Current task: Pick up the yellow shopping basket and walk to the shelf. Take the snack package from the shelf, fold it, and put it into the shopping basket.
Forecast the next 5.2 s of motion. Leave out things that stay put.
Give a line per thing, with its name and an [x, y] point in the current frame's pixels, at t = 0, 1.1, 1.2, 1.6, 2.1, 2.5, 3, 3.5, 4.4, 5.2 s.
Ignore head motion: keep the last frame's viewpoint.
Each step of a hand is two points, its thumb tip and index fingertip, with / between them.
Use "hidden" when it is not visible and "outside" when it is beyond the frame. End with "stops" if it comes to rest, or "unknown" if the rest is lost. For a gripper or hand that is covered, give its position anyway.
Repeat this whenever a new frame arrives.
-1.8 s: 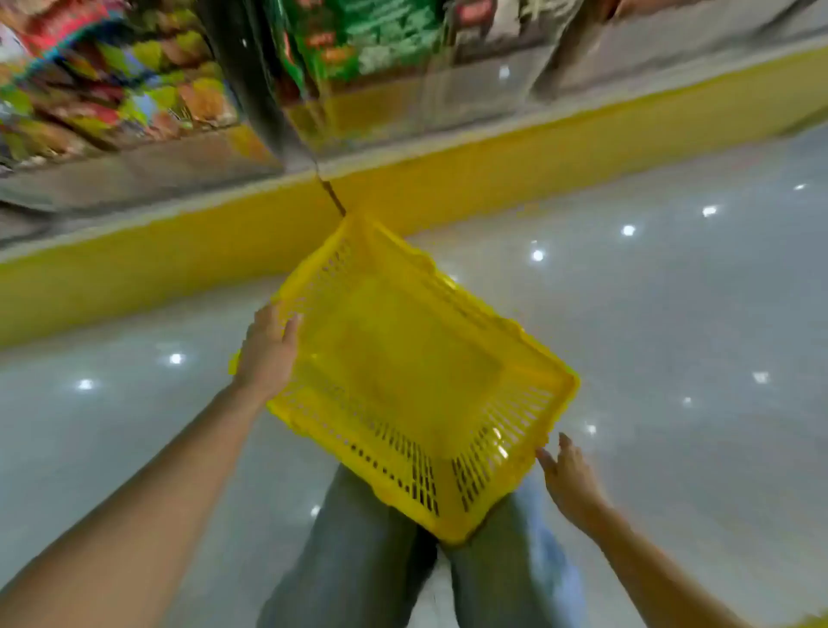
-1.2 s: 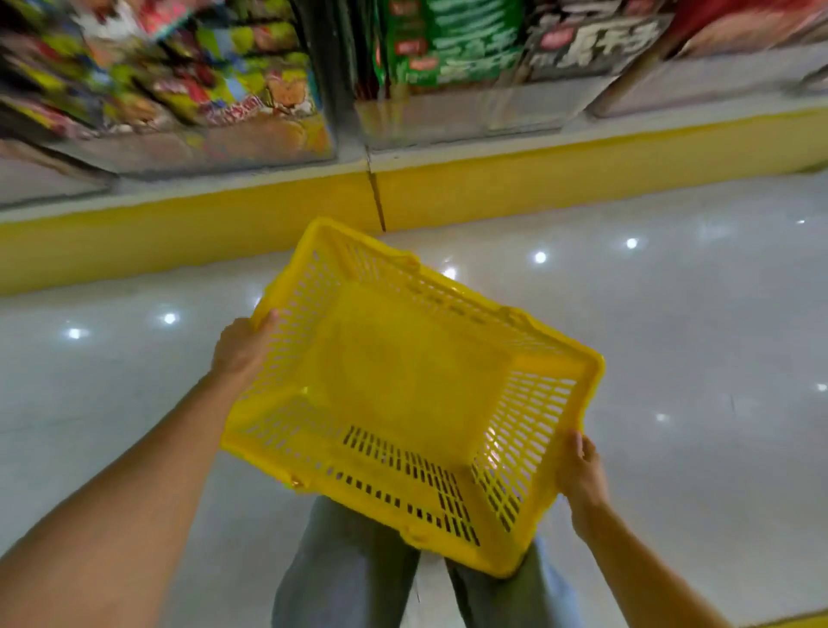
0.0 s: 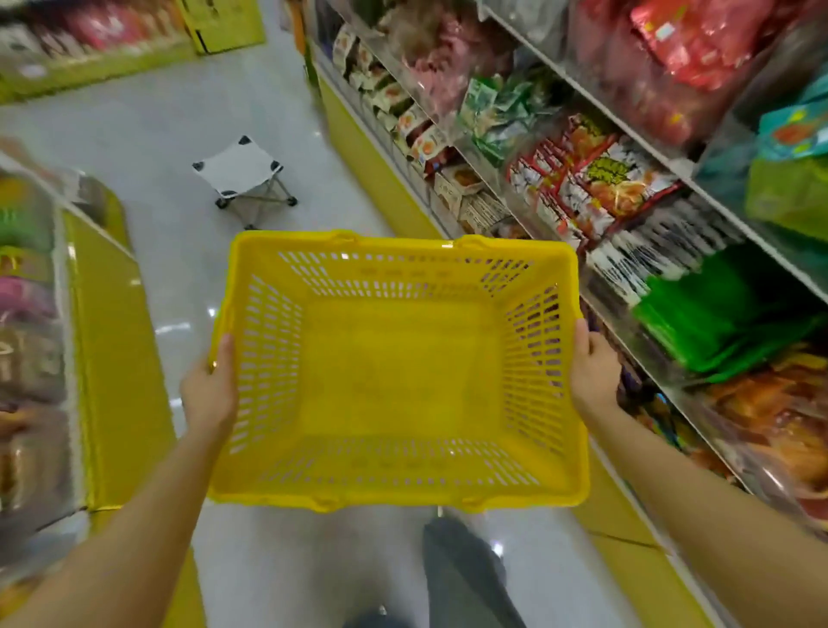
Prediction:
yellow plastic shopping basket: [399, 369] [241, 128] [232, 118] [187, 87] [176, 43] [160, 18] [196, 7] [228, 8] [269, 92] [278, 122]
left hand: [222, 336]/[239, 360] [114, 135]/[133, 166] [111, 125]/[129, 158] [87, 100]/[102, 120] [90, 48]/[101, 75] [94, 17]/[103, 37] outside/[156, 8] outside/[195, 11] [242, 75]/[244, 84] [260, 97]/[258, 104]
right hand: [582, 321]/[570, 341] [344, 68]/[349, 97] [330, 59]/[336, 86] [275, 42]/[284, 68] [255, 7]/[257, 27] outside/[245, 16] [266, 7]/[269, 27] [288, 5]/[294, 23] [307, 106]/[307, 115] [323, 136]/[326, 148]

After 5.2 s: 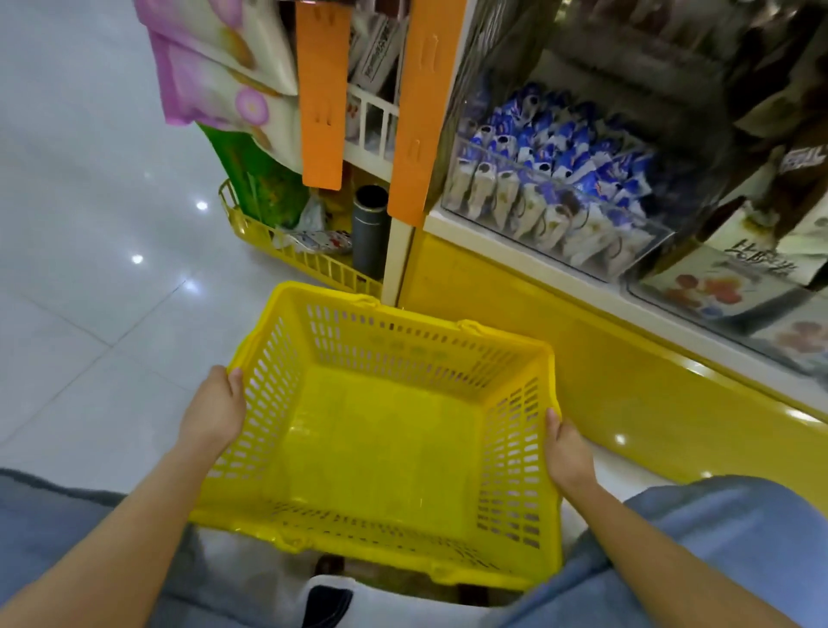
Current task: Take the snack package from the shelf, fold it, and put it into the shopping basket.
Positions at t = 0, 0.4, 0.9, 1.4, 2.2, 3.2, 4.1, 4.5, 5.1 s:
yellow plastic shopping basket: [386, 438] [387, 475] [400, 367] stops
blue and white cookie packet: hidden hidden hidden hidden [421, 288] [423, 296] [410, 322] [426, 291] [408, 287]
left hand: [234, 369]/[226, 386] [295, 321]/[281, 298] [501, 155]/[511, 128] [487, 172]/[507, 135] [421, 276]/[421, 262] [438, 302]/[429, 290] [411, 286]/[411, 305] [390, 274]/[391, 289] [393, 277]/[408, 277]
right hand: [551, 411]/[552, 427] [526, 391]/[546, 365] [571, 129]/[560, 120] [476, 121]/[475, 127] [454, 246]/[429, 256] [436, 262]/[437, 272] [412, 293]/[412, 300] [441, 268]/[438, 276] [436, 272]/[428, 271]

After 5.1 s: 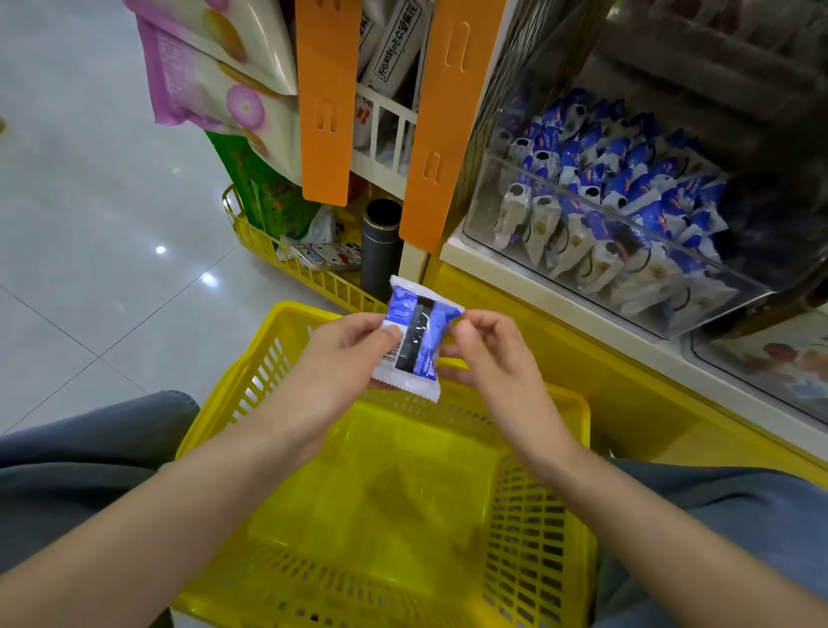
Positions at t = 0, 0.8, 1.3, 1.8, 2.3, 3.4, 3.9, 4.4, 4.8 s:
blue and white cookie packet: [417, 338] [429, 369] [430, 374] [424, 380] [436, 370] [467, 312] [446, 277] [441, 266] [465, 269]
blue and white cookie packet: hidden hidden hidden hidden hidden hidden hidden [555, 108] [528, 244]
left hand: [398, 324]/[417, 323] [436, 364]/[439, 332] [416, 360]/[444, 326] [399, 347]/[420, 339] [403, 365]/[431, 340] [471, 317]/[473, 304] [451, 270]/[451, 255] [447, 254]/[452, 249] [451, 248]/[480, 244]
right hand: [452, 322]/[442, 319] [433, 345]/[438, 359] [434, 356]/[439, 358] [402, 385]/[414, 347] [421, 374]/[429, 335] [465, 336]/[464, 314] [549, 114]/[546, 117] [589, 71]/[586, 76] [546, 223]/[547, 234]

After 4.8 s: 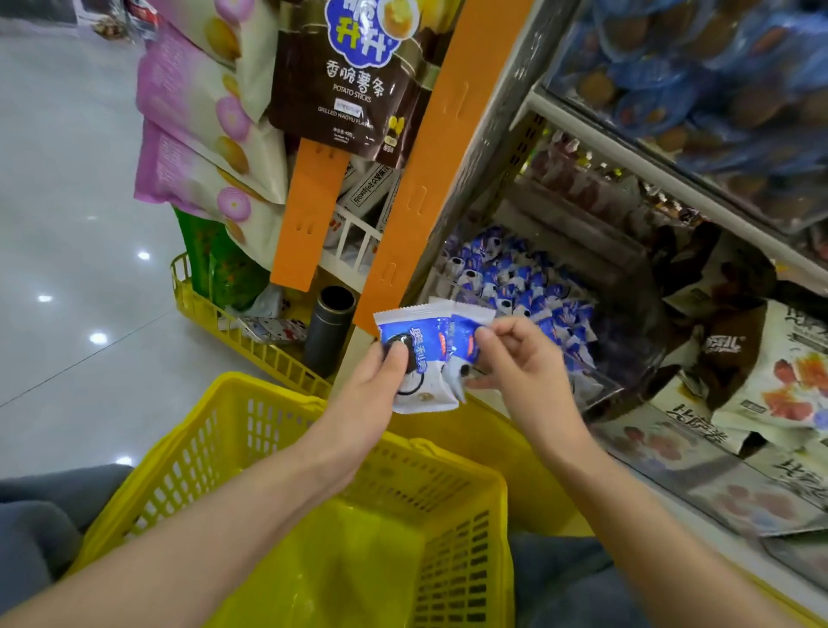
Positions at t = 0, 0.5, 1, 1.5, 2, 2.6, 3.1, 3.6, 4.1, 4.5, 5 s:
blue and white cookie packet: [417, 359] [418, 387] [456, 330] [469, 265] hidden hidden hidden hidden hidden hidden hidden
blue and white cookie packet: [463, 343] [425, 359] [391, 373] [402, 368] [405, 367] [404, 420] [415, 407] [419, 423] [424, 441] [412, 421] [414, 437]
left hand: [407, 342]/[429, 341] [429, 366]/[439, 372] [383, 346]/[397, 355] [393, 341]/[403, 346] [399, 340]/[402, 350] [412, 376]/[412, 384] [418, 389]/[421, 390] [406, 392]/[413, 393] [419, 400]/[423, 394] [396, 382]/[410, 383] [412, 393]/[422, 402]
right hand: [476, 330]/[476, 337] [439, 370]/[430, 357] [478, 325]/[476, 322] [461, 254]/[473, 265] [459, 257]/[462, 249] [407, 391]/[406, 389] [430, 371]/[428, 380] [410, 414]/[412, 381] [431, 385]/[429, 404] [409, 410]/[408, 398] [422, 405]/[419, 407]

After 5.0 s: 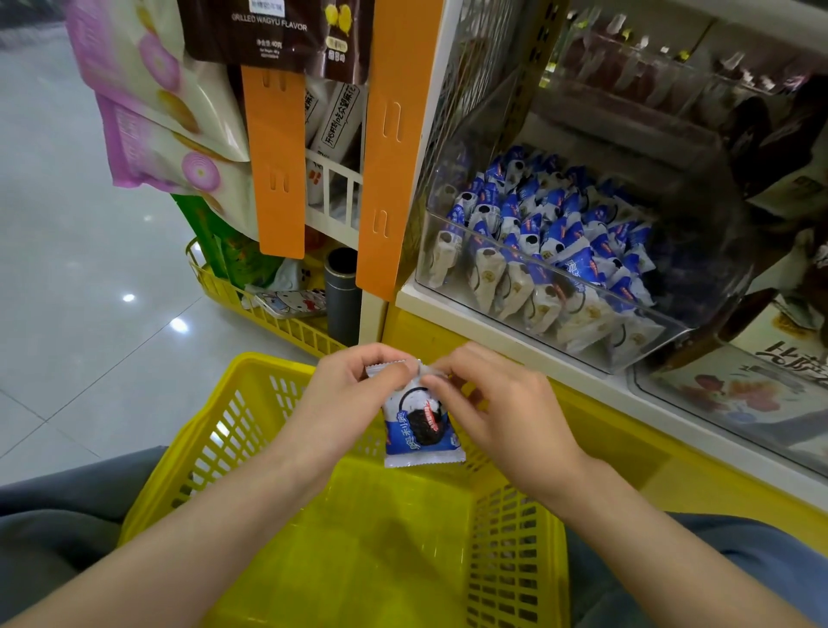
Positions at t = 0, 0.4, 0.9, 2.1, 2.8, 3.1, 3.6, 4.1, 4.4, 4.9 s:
blue and white cookie packet: [419, 413] [413, 373] [415, 417] [416, 362] [414, 385] [409, 381] [440, 385] [502, 416] [470, 384] [397, 372]
left hand: [414, 362]/[427, 371] [388, 342]/[420, 372] [418, 359]/[424, 374] [414, 372]/[405, 331] [401, 371]/[405, 345] [392, 358]/[394, 356] [442, 361]/[467, 366] [498, 431]/[501, 399] [431, 358]/[452, 371] [357, 324]/[389, 335]
right hand: [423, 376]/[424, 378] [433, 380]/[429, 374] [428, 371]/[422, 372] [424, 367]/[414, 351] [393, 394]/[404, 377] [392, 386]/[407, 370] [431, 393]/[463, 347] [525, 403]/[520, 404] [504, 399]/[500, 377] [394, 386]/[413, 364]

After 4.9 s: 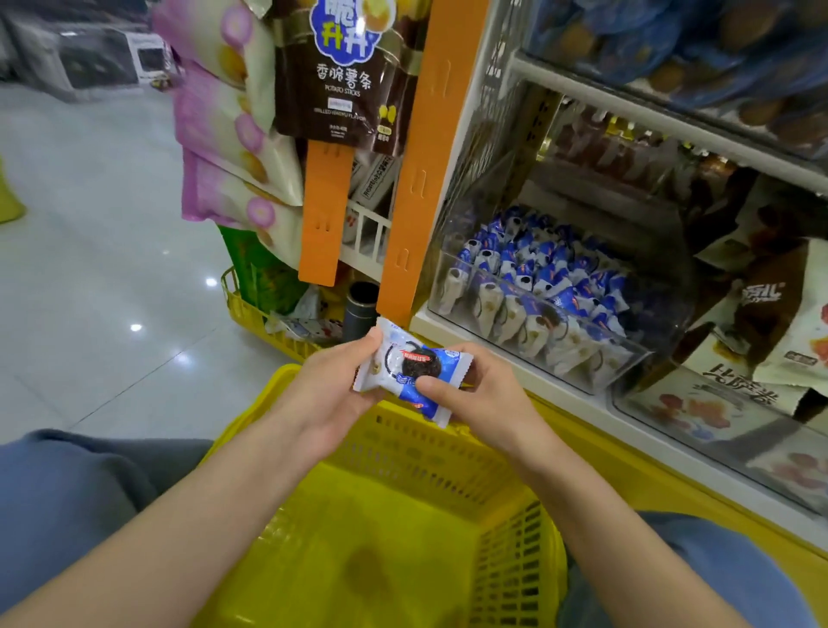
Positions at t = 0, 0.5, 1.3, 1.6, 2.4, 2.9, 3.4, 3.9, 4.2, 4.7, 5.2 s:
blue and white cookie packet: [413, 370] [384, 347] [393, 327] [401, 323] [415, 355] [425, 344] [445, 343] [492, 262] [495, 278] hidden hidden
blue and white cookie packet: hidden hidden [486, 269] [482, 258] [423, 316] [385, 354] [390, 345] [393, 333] [395, 330] [396, 333] [413, 373]
left hand: [383, 331]/[407, 342] [382, 341]/[382, 328] [390, 309]/[399, 299] [396, 308]/[400, 297] [415, 323]/[425, 334] [409, 332]/[395, 320] [388, 314]/[390, 312] [376, 303]/[382, 305] [375, 299]/[386, 301] [380, 302]/[390, 304] [406, 352]/[411, 335]
right hand: [410, 380]/[426, 363] [426, 325]/[411, 328] [488, 240]/[493, 251] [507, 226]/[502, 232] [416, 334]/[420, 320] [434, 341]/[447, 320] [441, 336]/[437, 350] [489, 256]/[511, 261] [483, 268]/[507, 263] [474, 234]/[474, 239] [426, 342]/[421, 345]

